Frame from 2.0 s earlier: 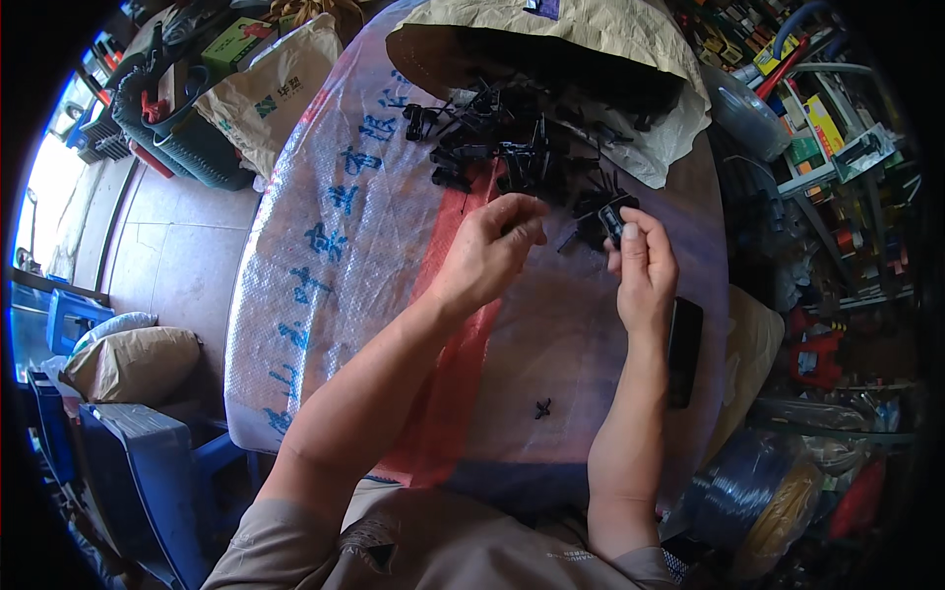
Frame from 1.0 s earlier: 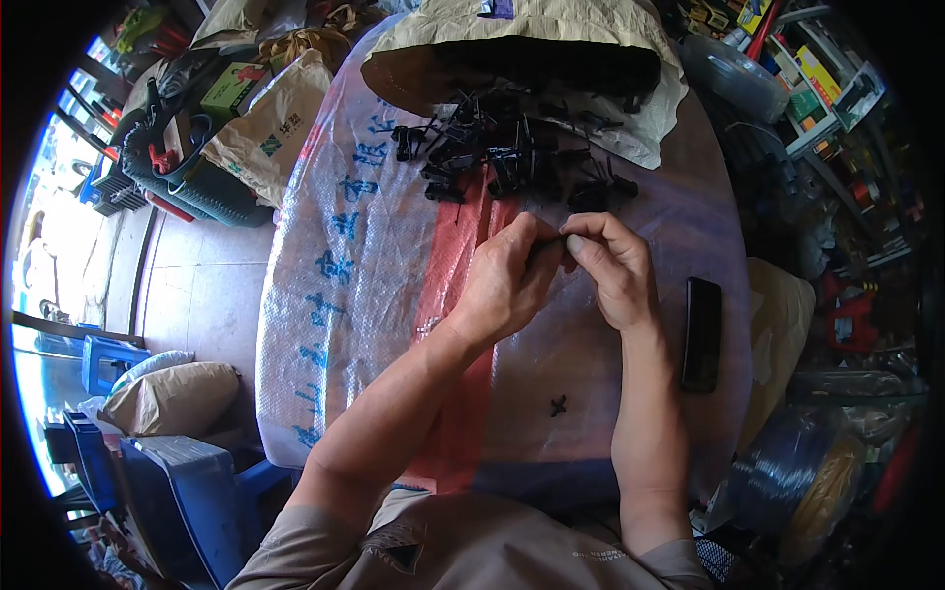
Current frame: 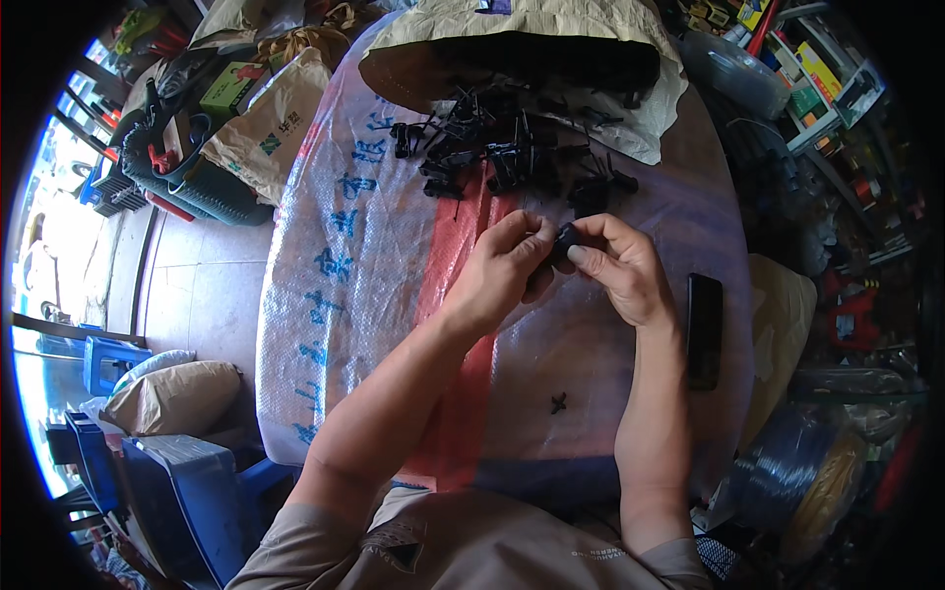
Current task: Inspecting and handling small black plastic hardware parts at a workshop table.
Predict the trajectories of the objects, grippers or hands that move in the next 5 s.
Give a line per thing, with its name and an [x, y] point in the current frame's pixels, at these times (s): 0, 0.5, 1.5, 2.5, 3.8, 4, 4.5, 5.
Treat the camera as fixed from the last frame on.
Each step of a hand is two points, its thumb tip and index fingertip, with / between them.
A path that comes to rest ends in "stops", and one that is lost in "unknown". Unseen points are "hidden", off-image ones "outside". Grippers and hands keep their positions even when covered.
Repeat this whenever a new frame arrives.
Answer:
small black plastic part: [588, 198] [588, 198] [559, 211] [552, 236] [540, 252] hidden hidden hidden
bunch of black plastic parts: hidden hidden [495, 259] hidden hidden [502, 260] [496, 254] [517, 273]
left hand: [551, 226]/[558, 239] [566, 280]/[565, 259] [512, 213]/[513, 209] [557, 244]/[554, 238] [555, 262]/[558, 249] [518, 211]/[532, 213] [498, 193]/[512, 199] [547, 235]/[548, 217]
right hand: [575, 245]/[569, 237] [578, 271]/[575, 273] [584, 232]/[586, 226] [576, 234]/[567, 226] [572, 257]/[566, 257] [599, 235]/[600, 208] [581, 239]/[584, 232] [564, 228]/[575, 205]

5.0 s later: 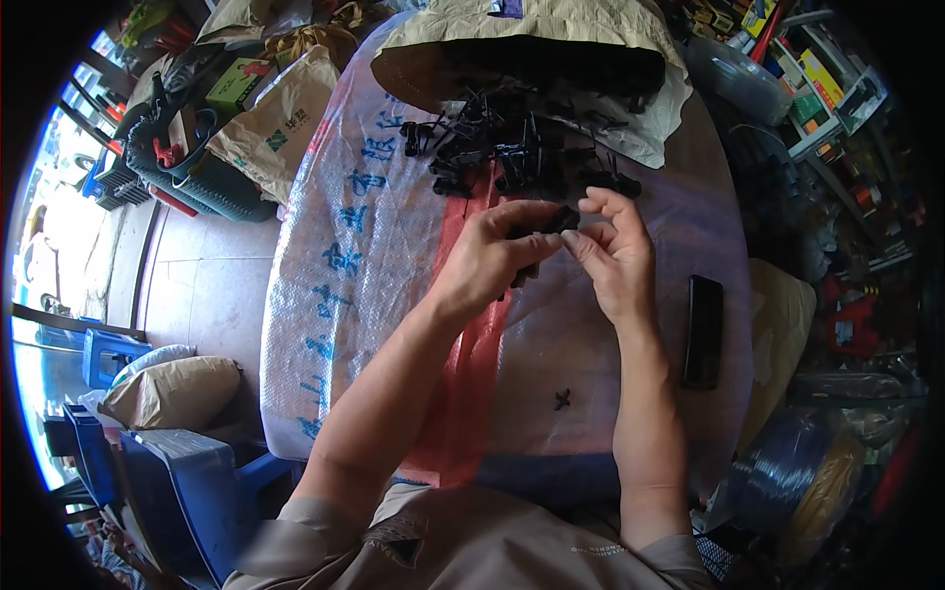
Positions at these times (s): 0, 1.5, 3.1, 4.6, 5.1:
small black plastic part: [563, 221] [554, 223] [545, 214] [561, 266] [567, 237]
bunch of black plastic parts: [524, 271] [518, 276] [519, 256] [515, 287] [441, 234]
left hand: [554, 235]/[555, 217] [542, 221]/[553, 210] [541, 210]/[544, 192] [554, 245]/[564, 264] [561, 243]/[562, 235]
right hand: [570, 228]/[581, 206] [576, 253]/[574, 246] [593, 233]/[578, 229] [573, 246]/[572, 238] [580, 237]/[576, 235]

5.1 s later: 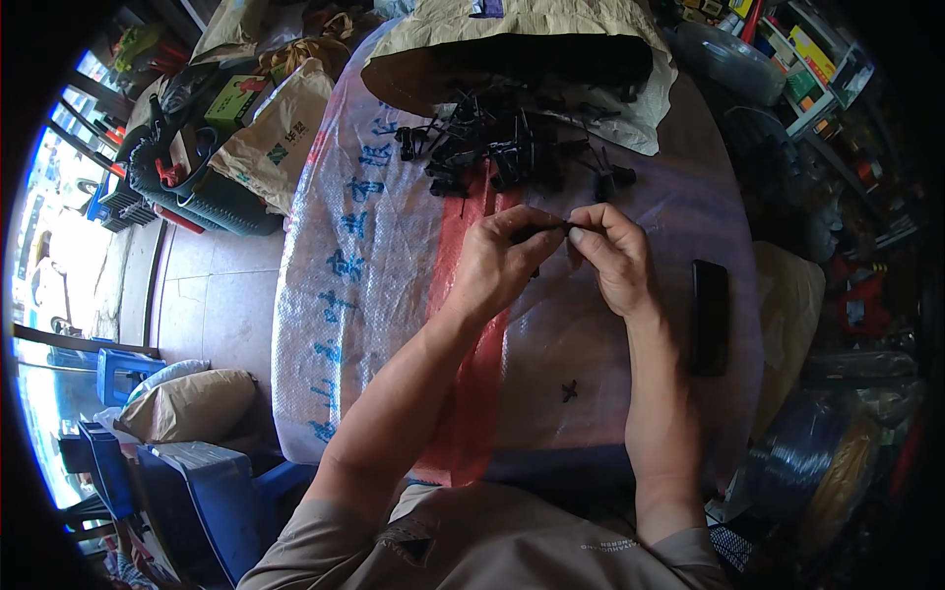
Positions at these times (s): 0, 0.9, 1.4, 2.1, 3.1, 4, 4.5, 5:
bunch of black plastic parts: [437, 234] [319, 167] hidden hidden hidden hidden hidden hidden
small black plastic part: [604, 186] [588, 204] [581, 213] [568, 232] [554, 242] [553, 251] hidden hidden
small black plastic part: [623, 177] [623, 177] [623, 177] [623, 177] [623, 177] [623, 177] [587, 203] [519, 219]
left hand: [556, 236]/[557, 228] [292, 130]/[312, 122] [389, 196]/[393, 187] [567, 250]/[558, 219] [547, 245]/[541, 242] [546, 261]/[553, 251] [515, 211]/[521, 206] [508, 210]/[513, 222]
right hand: [576, 228]/[572, 227] [598, 198]/[602, 185] [582, 235]/[580, 229] [590, 222]/[579, 219] [567, 244]/[554, 231] [565, 259]/[562, 256] [607, 192]/[594, 183] [554, 208]/[547, 197]

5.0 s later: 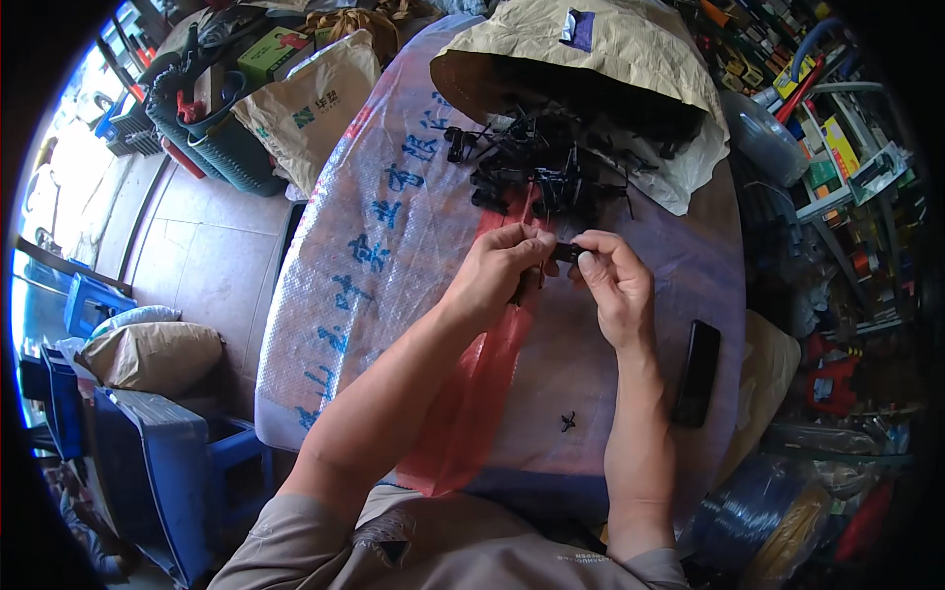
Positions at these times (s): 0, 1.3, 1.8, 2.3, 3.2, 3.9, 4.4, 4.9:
small black plastic part: hidden [613, 193] [613, 193] [603, 215] [581, 262] [565, 276] [570, 258] [555, 266]
bunch of black plastic parts: [521, 288] [539, 295] [525, 280] [512, 267] hidden hidden [536, 299] [519, 274]
left hand: [547, 238]/[546, 250] [558, 246]/[563, 260] [573, 279]/[578, 269] [523, 214]/[534, 223] [575, 277]/[575, 259] [568, 291]/[570, 267] [556, 250]/[564, 260] [569, 269]/[568, 264]
right hand: [592, 247]/[586, 235] [586, 271]/[579, 265] [584, 277]/[581, 282] [601, 193]/[607, 177] [589, 268]/[588, 270] [582, 286]/[580, 287] [580, 263]/[585, 255] [587, 263]/[579, 256]

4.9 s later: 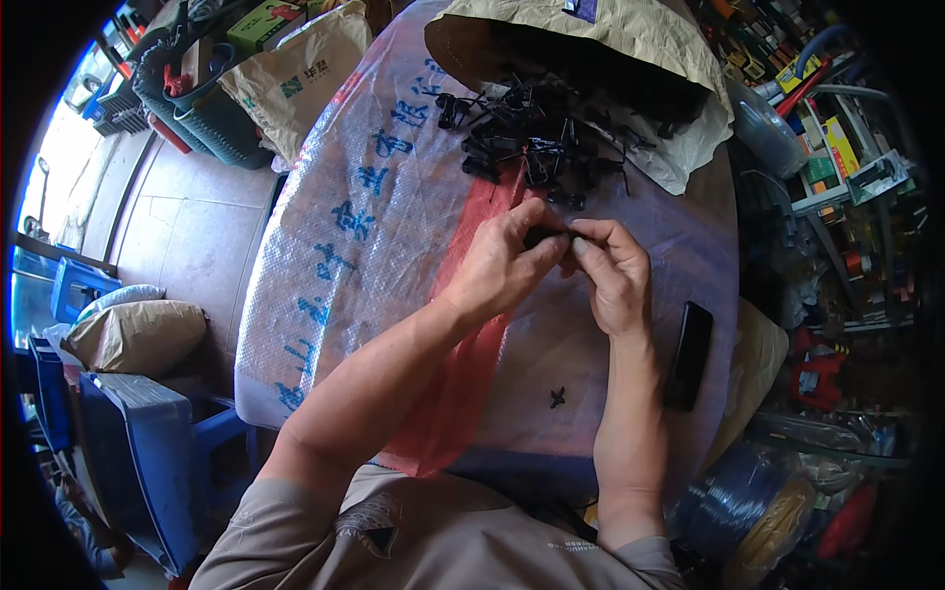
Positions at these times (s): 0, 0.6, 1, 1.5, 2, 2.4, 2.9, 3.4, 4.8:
small black plastic part: [567, 198] [567, 198] [587, 217] [574, 233] [558, 228] [563, 236] [567, 245] hidden hidden
bunch of black plastic parts: [510, 245] [490, 214] [505, 232] hidden hidden hidden hidden [519, 249] [533, 282]
left hand: [563, 241]/[562, 237] [491, 177]/[503, 177] [523, 212]/[517, 207] [577, 243]/[562, 228] [556, 239]/[556, 230] [565, 246]/[558, 244] [569, 258]/[569, 248] [535, 205]/[549, 212] [563, 245]/[573, 239]
right hand: [581, 237]/[573, 229] [570, 223]/[577, 189] [624, 212]/[613, 200] [612, 221]/[595, 210] [573, 231]/[566, 218] [586, 241]/[578, 227] [587, 252]/[582, 253] [573, 217]/[579, 210] [583, 249]/[580, 250]

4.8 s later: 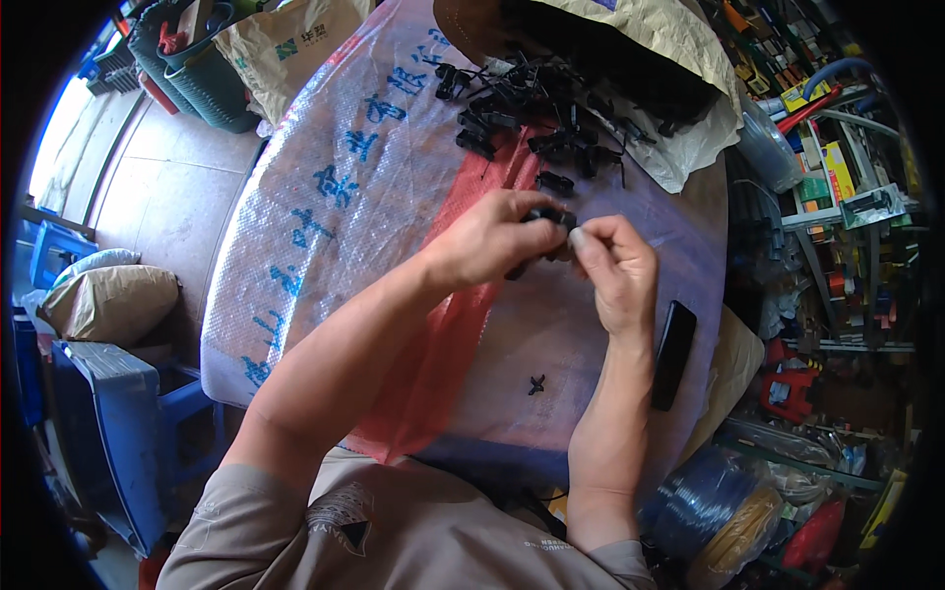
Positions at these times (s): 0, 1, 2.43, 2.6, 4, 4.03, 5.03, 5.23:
small black plastic part: [557, 220] [537, 217] hidden hidden hidden hidden hidden hidden
small black plastic part: [555, 183] [555, 183] [587, 217] [596, 222] [557, 215] [556, 215] hidden hidden
left hand: [556, 230]/[566, 224] [563, 235]/[558, 225] [591, 234]/[572, 211] [585, 222]/[578, 214] [554, 235]/[562, 223] [548, 218]/[554, 209] [560, 214]/[549, 184] [563, 227]/[550, 205]
right hand: [576, 235]/[572, 236] [580, 228]/[573, 221] [612, 216]/[599, 199] [607, 221]/[598, 202] [568, 228]/[563, 228] [566, 212]/[565, 213] [586, 215]/[583, 204] [588, 214]/[577, 205]

